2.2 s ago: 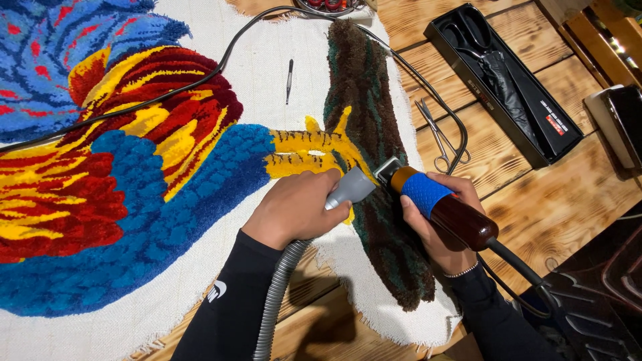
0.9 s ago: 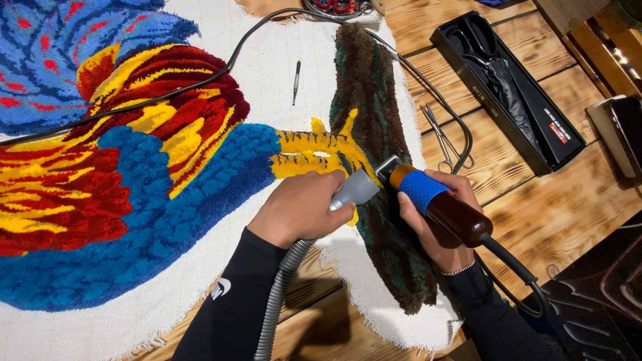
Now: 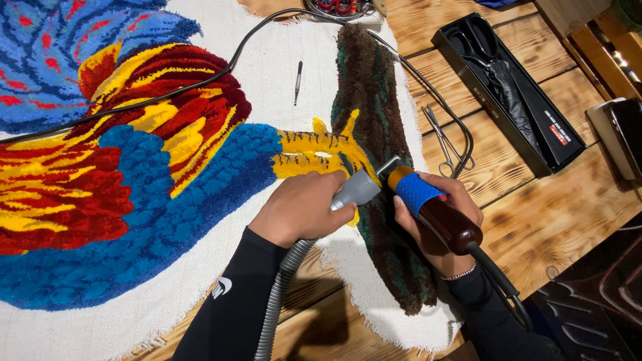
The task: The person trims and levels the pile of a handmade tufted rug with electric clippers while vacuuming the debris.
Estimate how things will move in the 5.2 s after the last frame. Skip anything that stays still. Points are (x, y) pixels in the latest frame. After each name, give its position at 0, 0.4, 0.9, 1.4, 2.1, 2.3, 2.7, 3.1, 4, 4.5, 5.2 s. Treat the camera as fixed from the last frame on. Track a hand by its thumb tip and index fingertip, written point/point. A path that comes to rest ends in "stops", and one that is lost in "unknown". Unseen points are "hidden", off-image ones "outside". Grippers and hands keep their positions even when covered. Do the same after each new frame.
maroon electric clippers with blue grip: (423, 200) (422, 198) (417, 204) (418, 210) (409, 203) (413, 204) (412, 203) (412, 197) (419, 203) (423, 206) (416, 195)
gray vacuum nozzle with ribbed hose: (354, 191) (354, 190) (353, 189) (353, 189) (353, 189) (354, 189) (354, 189) (355, 189) (351, 180) (349, 177) (351, 174)
left hand: (350, 209)/(338, 193) (350, 208)/(336, 192) (349, 208)/(336, 192) (349, 206)/(336, 191) (349, 206)/(334, 191) (348, 206)/(335, 191) (350, 207)/(335, 192) (349, 207)/(335, 192) (345, 196)/(333, 180) (342, 194)/(331, 176) (342, 188)/(334, 167)
right hand: (395, 200)/(426, 176) (394, 198)/(425, 174) (391, 203)/(420, 178) (393, 213)/(416, 185) (387, 206)/(408, 177) (389, 208)/(410, 178) (388, 206)/(410, 178) (387, 202)/(409, 174) (392, 207)/(417, 178) (397, 208)/(422, 180) (388, 198)/(414, 171)

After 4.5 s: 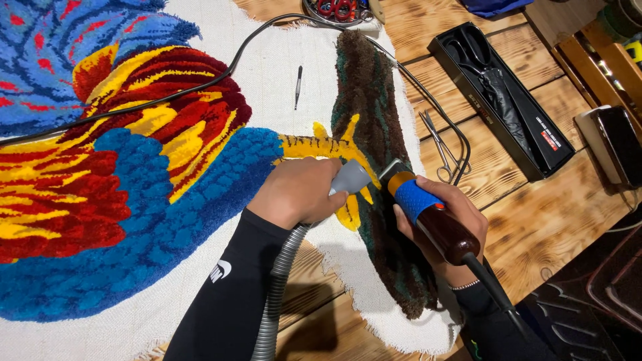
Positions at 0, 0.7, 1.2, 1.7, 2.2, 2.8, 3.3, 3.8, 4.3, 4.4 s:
maroon electric clippers with blue grip: (422, 207) (415, 196) (420, 199) (415, 195) (423, 197) (417, 189) (425, 190) (420, 187) (416, 182) (416, 181)
gray vacuum nozzle with ribbed hose: (348, 178) (350, 175) (348, 167) (350, 170) (349, 164) stops
left hand: (341, 195)/(330, 177) (342, 190)/(333, 169) (340, 181)/(327, 167) (342, 184)/(335, 164) (341, 176)/(331, 159) stops
right hand: (396, 209)/(421, 181) (388, 199)/(413, 172) (392, 200)/(421, 176) (387, 196)/(416, 171) (393, 196)/(424, 174) (389, 190)/(419, 167) (397, 191)/(429, 169) (392, 191)/(425, 167) (388, 186)/(420, 161) (388, 184)/(419, 161)

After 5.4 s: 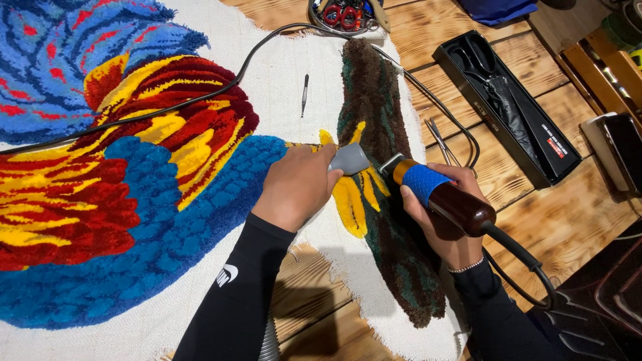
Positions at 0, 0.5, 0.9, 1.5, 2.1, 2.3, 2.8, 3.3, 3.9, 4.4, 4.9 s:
maroon electric clippers with blue grip: (429, 188) (419, 179) (417, 174) (415, 163) (417, 167) (413, 164) (423, 155) (453, 189) (428, 173) (427, 167) (424, 160)
left hand: (340, 173)/(330, 156) (339, 174)/(332, 154) (339, 174)/(332, 155) (339, 173)/(331, 154) (335, 167)/(327, 149) (334, 167)/(327, 148) (335, 167)/(328, 146) stops
right hand: (402, 192)/(433, 167) (391, 184)/(419, 159) (390, 179)/(418, 154) (388, 168)/(415, 145) (389, 171)/(418, 148) (385, 169)/(413, 146) (394, 160)/(421, 139) (425, 190)/(450, 171) (402, 175)/(428, 157) (400, 169)/(426, 151) (399, 163)/(424, 144)

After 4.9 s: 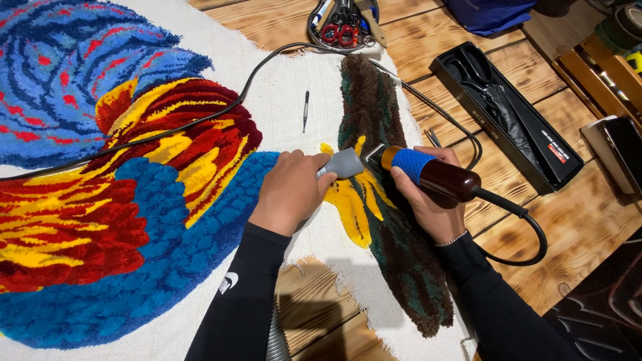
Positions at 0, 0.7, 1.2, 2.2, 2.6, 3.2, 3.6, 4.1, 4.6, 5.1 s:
maroon electric clippers with blue grip: (417, 167) (428, 170) (419, 163) (456, 220) (442, 216) (453, 215) (442, 205) (431, 184) (443, 194) (427, 175)
gray vacuum nozzle with ribbed hose: (341, 165) (342, 161) (341, 161) (355, 173) (356, 182) (358, 179) (358, 179) (359, 180) (355, 170) (352, 164)
left hand: (332, 177)/(329, 158) (333, 174)/(328, 156) (333, 174)/(328, 155) (348, 184)/(341, 170) (349, 191)/(344, 176) (350, 189)/(344, 177) (350, 189)/(343, 176) (351, 189)/(345, 176) (347, 181)/(340, 162) (344, 176)/(337, 159)
right hand: (394, 172)/(417, 152) (403, 176)/(426, 155) (396, 168)/(416, 148) (431, 222)/(457, 205) (415, 218)/(442, 197) (426, 214)/(452, 199) (415, 204)/(441, 189) (406, 184)/(431, 170) (417, 194)/(441, 182) (404, 175)/(429, 161)

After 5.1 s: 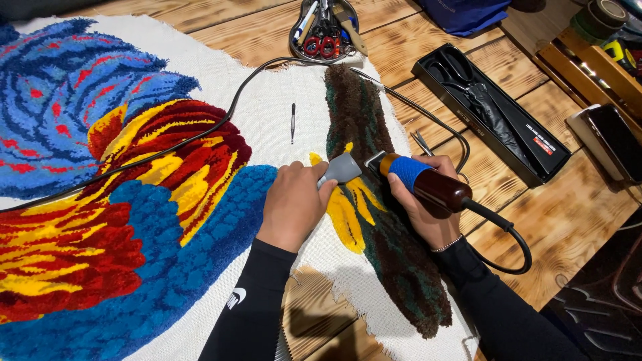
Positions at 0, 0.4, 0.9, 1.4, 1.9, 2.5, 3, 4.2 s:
maroon electric clippers with blue grip: (413, 176) (406, 163) (401, 153) (398, 145) (388, 147) (394, 138) (386, 129) (399, 77)
gray vacuum nozzle with ribbed hose: (340, 170) (339, 171) (339, 170) (336, 169) (328, 162) (328, 160) (327, 159) (328, 141)
left hand: (333, 183)/(325, 167) (333, 183)/(324, 166) (332, 183)/(323, 166) (330, 182)/(321, 164) (322, 176)/(311, 159) (322, 175)/(311, 159) (321, 174)/(310, 157) (322, 152)/(313, 141)
right hand: (390, 177)/(414, 163) (382, 166)/(406, 152) (377, 157)/(401, 143) (376, 150)/(398, 133) (365, 153)/(387, 137) (371, 144)/(393, 126) (364, 137)/(383, 119) (388, 86)/(392, 80)

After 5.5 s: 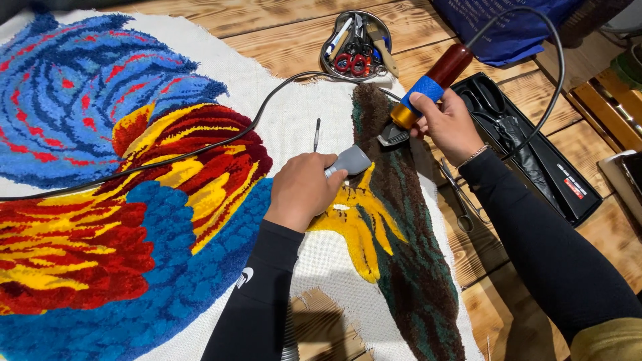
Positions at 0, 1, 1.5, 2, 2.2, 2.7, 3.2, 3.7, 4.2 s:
maroon electric clippers with blue grip: (426, 93) (420, 97) (420, 96) (415, 97) (413, 98) (420, 94) (411, 96) (423, 90) (417, 91)
left hand: (344, 173)/(334, 161) (340, 176)/(332, 162) (341, 177)/(334, 163) (340, 177)/(333, 165) (341, 177)/(333, 164) (336, 179)/(327, 166) (336, 177)/(326, 165) (332, 175)/(323, 164) (331, 174)/(321, 161)
right hand: (415, 96)/(417, 99) (411, 99)/(410, 105) (409, 100)/(411, 103) (404, 101)/(405, 104) (404, 101)/(403, 106) (408, 101)/(411, 101) (400, 104)/(403, 102) (412, 97)/(415, 94) (407, 99)/(409, 94)

